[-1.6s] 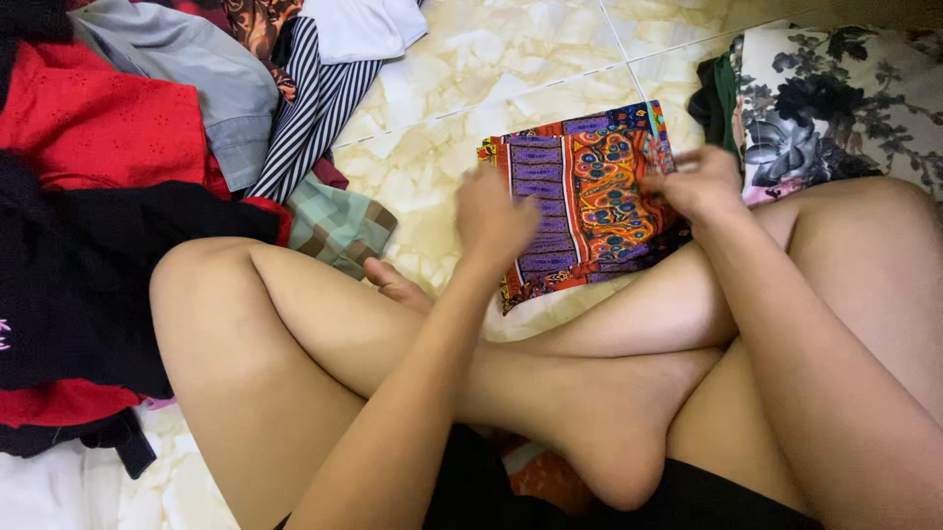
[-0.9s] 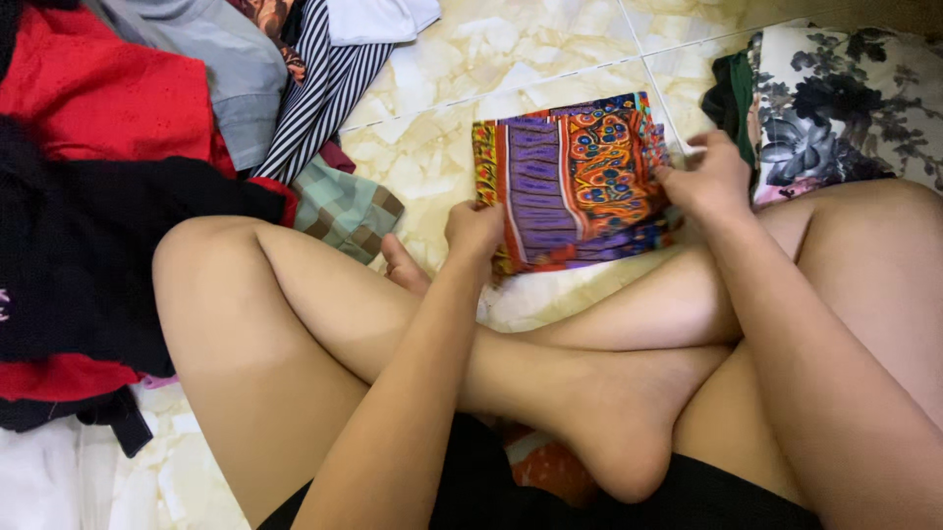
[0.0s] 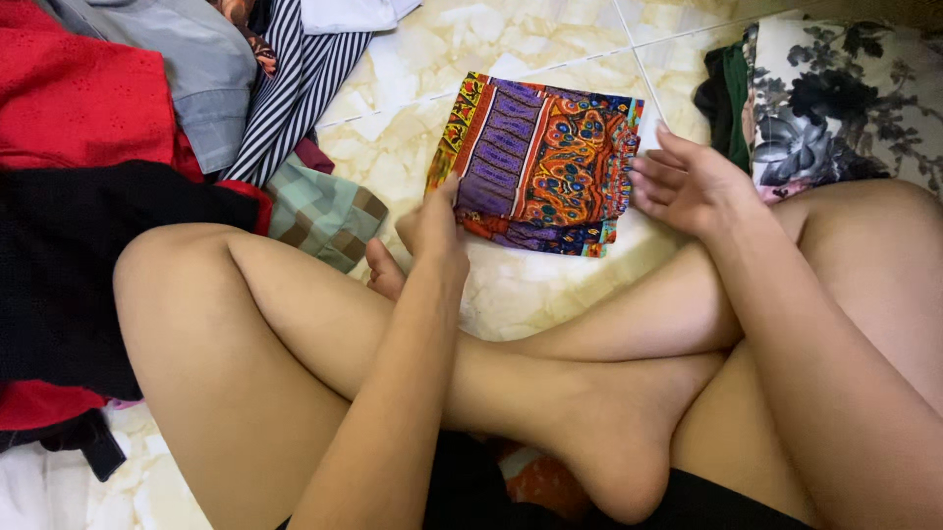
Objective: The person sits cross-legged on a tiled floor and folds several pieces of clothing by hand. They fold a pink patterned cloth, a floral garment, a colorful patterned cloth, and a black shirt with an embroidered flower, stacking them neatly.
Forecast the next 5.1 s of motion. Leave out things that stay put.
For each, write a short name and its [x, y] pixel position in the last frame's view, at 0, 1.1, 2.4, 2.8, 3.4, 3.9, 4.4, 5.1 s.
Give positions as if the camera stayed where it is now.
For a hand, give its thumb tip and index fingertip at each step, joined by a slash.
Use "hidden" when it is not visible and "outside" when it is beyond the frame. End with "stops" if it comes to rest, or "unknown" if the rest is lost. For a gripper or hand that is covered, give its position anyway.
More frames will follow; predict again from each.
colorful orange and purple patterned cloth: [539, 165] [555, 157] [900, 94] [908, 114] stops
left hand: [465, 177]/[431, 204] [572, 209]/[562, 222] [559, 206]/[573, 220] [563, 212]/[576, 226] [538, 225]/[548, 240] [552, 234]/[558, 251] [533, 213]/[545, 225] [399, 186]/[418, 185]
right hand: [664, 127]/[654, 157] [592, 143]/[588, 209] outside [803, 154]/[896, 138] [644, 228]/[716, 169] [649, 233]/[702, 182] [646, 230]/[698, 184] [644, 225]/[684, 184]

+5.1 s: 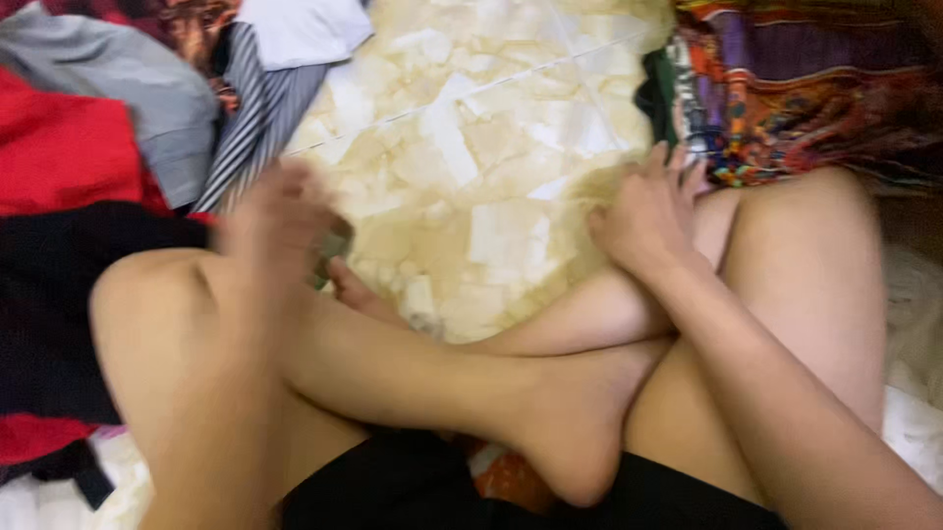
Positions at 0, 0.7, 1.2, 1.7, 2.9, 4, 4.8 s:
black shirt with embroidered flower: [52, 309] outside [558, 188] [517, 230] [470, 182] [480, 189] [495, 190]
left hand: [355, 200]/[376, 198] [100, 230]/[120, 231] [628, 303]/[606, 330] [349, 265]/[361, 265] [470, 212]/[474, 245] [356, 191]/[372, 199] [463, 325]/[457, 269]
right hand: [596, 220]/[631, 179] [600, 207]/[609, 199] [610, 146]/[598, 152] [612, 143]/[547, 187] [566, 212]/[567, 179] [566, 217]/[555, 207] [512, 301]/[520, 252]

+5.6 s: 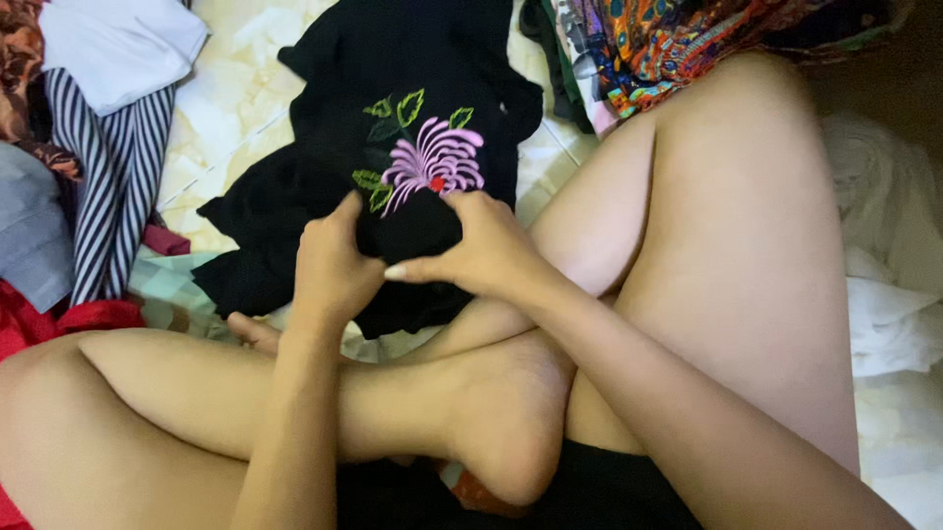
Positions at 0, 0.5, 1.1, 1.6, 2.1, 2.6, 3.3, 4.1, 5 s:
black shirt with embroidered flower: [390, 155] [393, 150] [390, 159] [344, 186] [340, 245] [350, 183] outside [299, 90] [316, 67]
left hand: [376, 263]/[379, 229] [369, 228]/[375, 182] [387, 222]/[370, 201] [145, 228]/[178, 253] [218, 338]/[237, 335] [294, 258]/[211, 223] outside outside/[20, 159] [292, 288]/[276, 235]
right hand: [399, 279]/[420, 215] [396, 263]/[415, 187] [433, 272]/[443, 213] [395, 309]/[390, 213] [389, 210]/[406, 172] [372, 173]/[390, 178] outside outside [436, 240]/[395, 225]

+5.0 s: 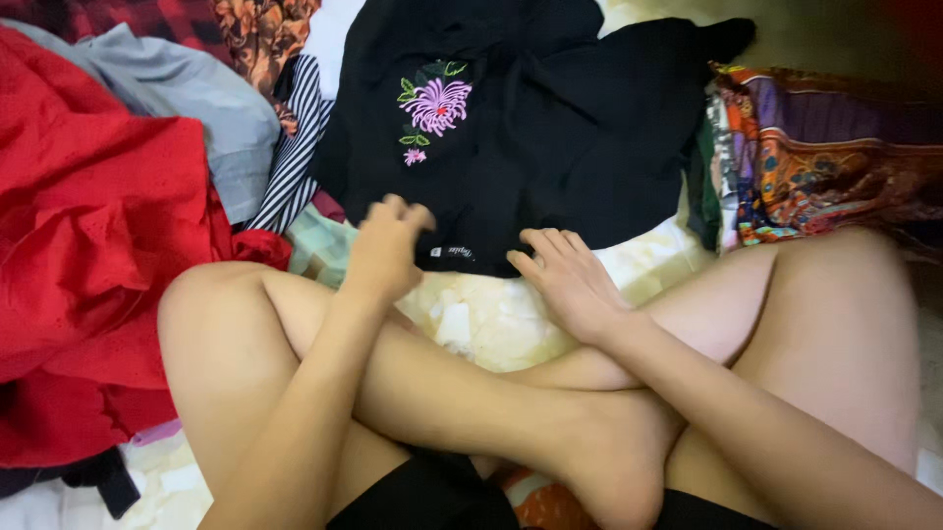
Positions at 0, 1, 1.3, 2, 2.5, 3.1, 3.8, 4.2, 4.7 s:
black shirt with embroidered flower: [516, 125] [503, 164] [523, 162] [556, 173] [571, 193] [547, 175] [542, 179] stops
left hand: [411, 282]/[420, 234] [449, 255]/[450, 225] [444, 233]/[449, 215] [503, 242]/[510, 222] [544, 284]/[546, 243] [550, 294]/[543, 307] [552, 269]/[556, 283] [542, 271]/[548, 283] [552, 269]/[553, 286]
right hand: [547, 285]/[520, 261] [525, 248]/[515, 237] [521, 271]/[511, 254] [537, 322]/[543, 318] [555, 311]/[604, 278] [571, 251]/[577, 267] [547, 248]/[557, 287] [540, 243]/[554, 271] [580, 214]/[585, 229]

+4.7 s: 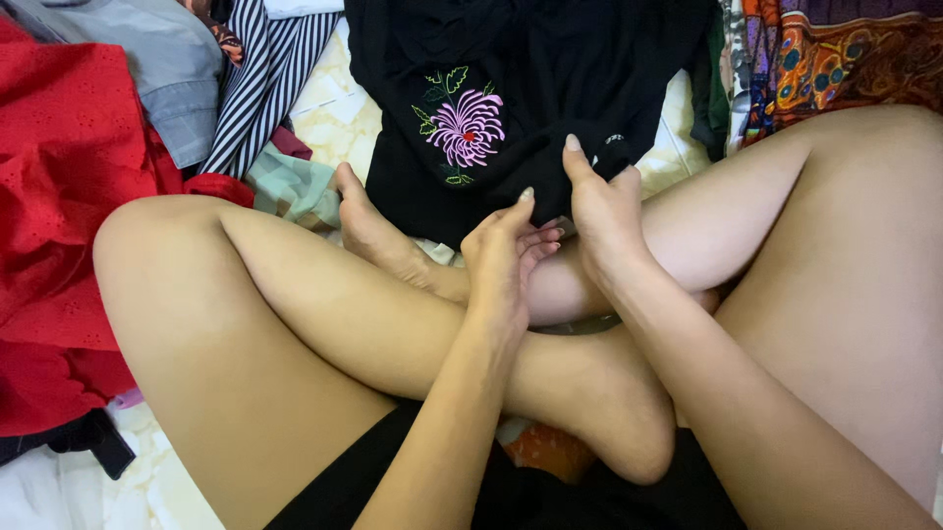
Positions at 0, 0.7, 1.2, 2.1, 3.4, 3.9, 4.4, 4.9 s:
black shirt with embroidered flower: [516, 96] [517, 100] [522, 101] [521, 85] [500, 41] [388, 104] [394, 94] outside
left hand: [535, 197]/[538, 216] [541, 204]/[535, 229] [547, 206]/[540, 233] [516, 203]/[505, 181] [344, 99]/[361, 120] [60, 109]/[57, 105] [87, 137]/[81, 133] outside
right hand: [564, 131]/[571, 150] [589, 137]/[594, 148] [605, 133]/[596, 149] [482, 156]/[506, 173] [461, 151]/[476, 148] [602, 103]/[582, 133] [400, 232]/[407, 195] unknown

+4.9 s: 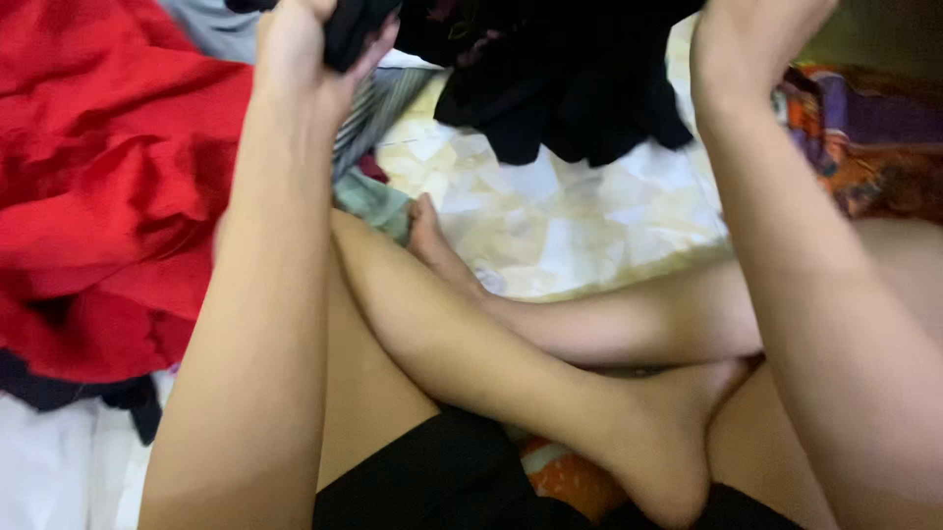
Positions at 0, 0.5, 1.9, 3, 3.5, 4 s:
black shirt with embroidered flower: [553, 66] [524, 137] [402, 177] [420, 191] [412, 201] [418, 206]
left hand: [339, 12]/outside [334, 132]/[315, 140] [179, 216]/[160, 245] [189, 242]/[166, 247] [192, 295]/[162, 320] [522, 272]/[496, 270]

